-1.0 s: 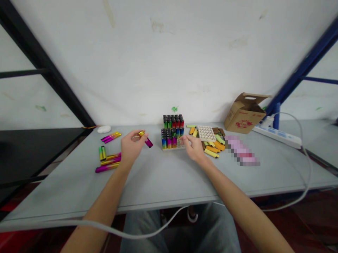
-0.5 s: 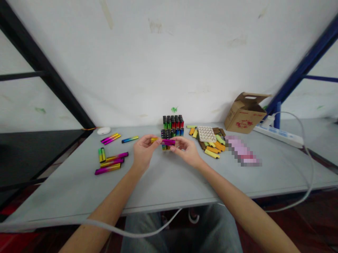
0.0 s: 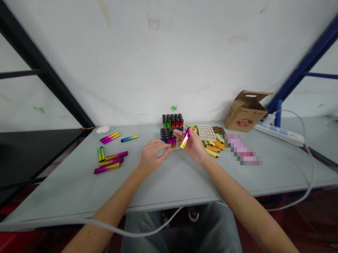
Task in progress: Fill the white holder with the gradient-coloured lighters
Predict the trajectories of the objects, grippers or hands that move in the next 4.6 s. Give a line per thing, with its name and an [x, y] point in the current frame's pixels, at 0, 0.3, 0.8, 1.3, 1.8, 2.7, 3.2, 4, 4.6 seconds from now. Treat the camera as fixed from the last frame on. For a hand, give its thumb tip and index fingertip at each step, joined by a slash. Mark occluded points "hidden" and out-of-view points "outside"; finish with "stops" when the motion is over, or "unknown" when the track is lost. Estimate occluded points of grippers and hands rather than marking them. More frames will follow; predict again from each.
purple-gold gradient lighter: [185, 138] [191, 134] [190, 137] [191, 138] [189, 138] [191, 136] [190, 138] stops
left hand: [171, 149]/[171, 148] [161, 143]/[162, 146] [153, 140]/[154, 137] [157, 149]/[154, 141] [157, 149]/[154, 141] unknown
right hand: [189, 127]/[184, 131] [188, 127]/[186, 132] [186, 131]/[179, 129] [190, 129]/[181, 129] [195, 126]/[181, 130] [196, 126]/[186, 134] [195, 127]/[187, 138] [192, 129]/[193, 140] [187, 133]/[189, 141]

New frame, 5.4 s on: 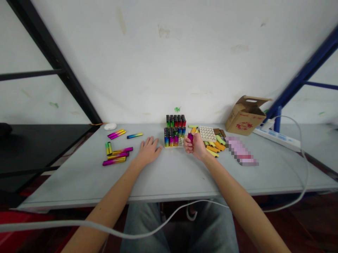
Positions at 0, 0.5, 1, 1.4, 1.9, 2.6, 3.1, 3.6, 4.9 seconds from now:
purple-gold gradient lighter: [191, 138] [191, 136] [189, 135] [184, 137] [182, 139] stops
green-gold gradient lighter: [109, 148] [109, 148] [109, 148] [109, 148] [109, 148] [109, 148] [109, 148] [109, 148] [170, 134]
left hand: [160, 147]/[158, 140] [161, 146]/[158, 140] [161, 147]/[158, 140] [161, 147]/[158, 139] [161, 147]/[158, 140] [161, 147]/[158, 140] [156, 143]/[152, 135] [150, 141]/[148, 135] [176, 138]/[165, 122]
right hand: [189, 132]/[190, 140] [188, 133]/[189, 135] [186, 133]/[183, 132] [182, 138]/[182, 137] [181, 141]/[180, 139] [181, 145]/[179, 144] [181, 144]/[180, 143] [179, 145]/[181, 144] [182, 139]/[179, 137]

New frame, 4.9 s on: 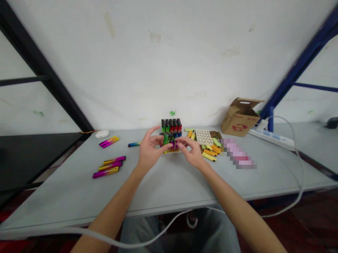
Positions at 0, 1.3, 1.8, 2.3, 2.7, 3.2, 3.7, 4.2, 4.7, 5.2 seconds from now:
green-gold gradient lighter: [166, 140] [191, 139] [191, 141] [192, 140] [191, 139] [188, 142] [186, 143] [186, 144] [188, 139] [190, 137]
left hand: [172, 144]/[160, 127] [168, 138]/[173, 143] [154, 144]/[155, 142] [155, 146]/[157, 146] [156, 147]/[158, 147] [156, 147]/[158, 148] [157, 148]/[159, 148] [157, 147]/[158, 148] [157, 147]/[159, 147] [166, 158]/[159, 138]
right hand: [179, 144]/[176, 142] [193, 129]/[189, 130] [197, 129]/[193, 140] [193, 133]/[193, 143] [191, 134]/[191, 141] [186, 138]/[186, 144] [185, 138]/[184, 145] [187, 135]/[182, 140] [189, 133]/[181, 133] [192, 131]/[183, 132]

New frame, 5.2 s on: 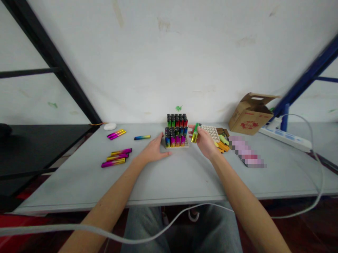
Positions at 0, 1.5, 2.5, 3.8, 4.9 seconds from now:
green-gold gradient lighter: [195, 133] [186, 136] [182, 137] stops
blue-gold gradient lighter: [142, 137] [142, 137] [142, 137] [145, 139] [189, 131]
left hand: [170, 153]/[164, 133] [169, 152]/[168, 133] [170, 152]/[168, 134] [144, 141]/[146, 136] [148, 134]/[152, 124]
right hand: [198, 127]/[189, 127] [189, 138]/[187, 130] [191, 139]/[183, 132] [191, 145]/[187, 141] [187, 135]/[187, 131]

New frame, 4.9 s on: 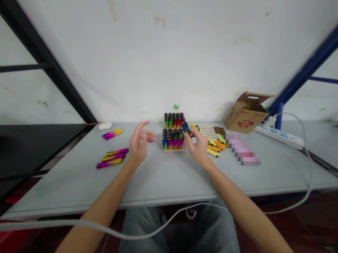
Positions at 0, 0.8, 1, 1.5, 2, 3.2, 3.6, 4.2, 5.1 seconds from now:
blue-gold gradient lighter: [186, 130] [199, 131] [196, 134] [197, 130] [197, 133] [195, 135] [195, 135] [197, 134] [199, 132]
left hand: [145, 134]/[149, 123] [147, 129]/[153, 133] [149, 130]/[155, 134] [150, 130]/[155, 136] [149, 129]/[158, 138] [149, 130]/[158, 138] [150, 131]/[159, 139] [151, 130]/[159, 139] [153, 132]/[159, 140]
right hand: [185, 134]/[184, 130] [193, 127]/[190, 127] [195, 126]/[186, 129] [193, 130]/[194, 128] [199, 124]/[198, 137] [193, 129]/[194, 138] [195, 127]/[193, 138] [196, 132]/[192, 130] [196, 127]/[195, 127]

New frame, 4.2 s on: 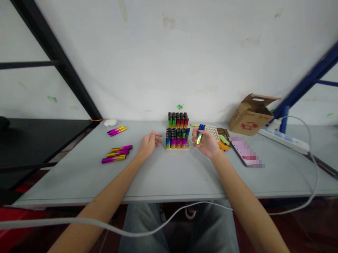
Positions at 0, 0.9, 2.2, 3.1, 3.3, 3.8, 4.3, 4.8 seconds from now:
blue-gold gradient lighter: [200, 134] [202, 132] [190, 134] stops
left hand: [154, 128]/[162, 138] [156, 130]/[162, 138] [159, 132]/[162, 139] [159, 132]/[163, 139] [159, 132]/[163, 139] [159, 133]/[163, 140] [151, 133]/[151, 133] [154, 142]/[148, 137]
right hand: [198, 132]/[195, 130] [199, 126]/[198, 127] [188, 137]/[191, 134] [190, 136]/[191, 133] [190, 136]/[191, 133] [191, 138]/[189, 127] [189, 140]/[187, 132] [188, 140]/[187, 133]

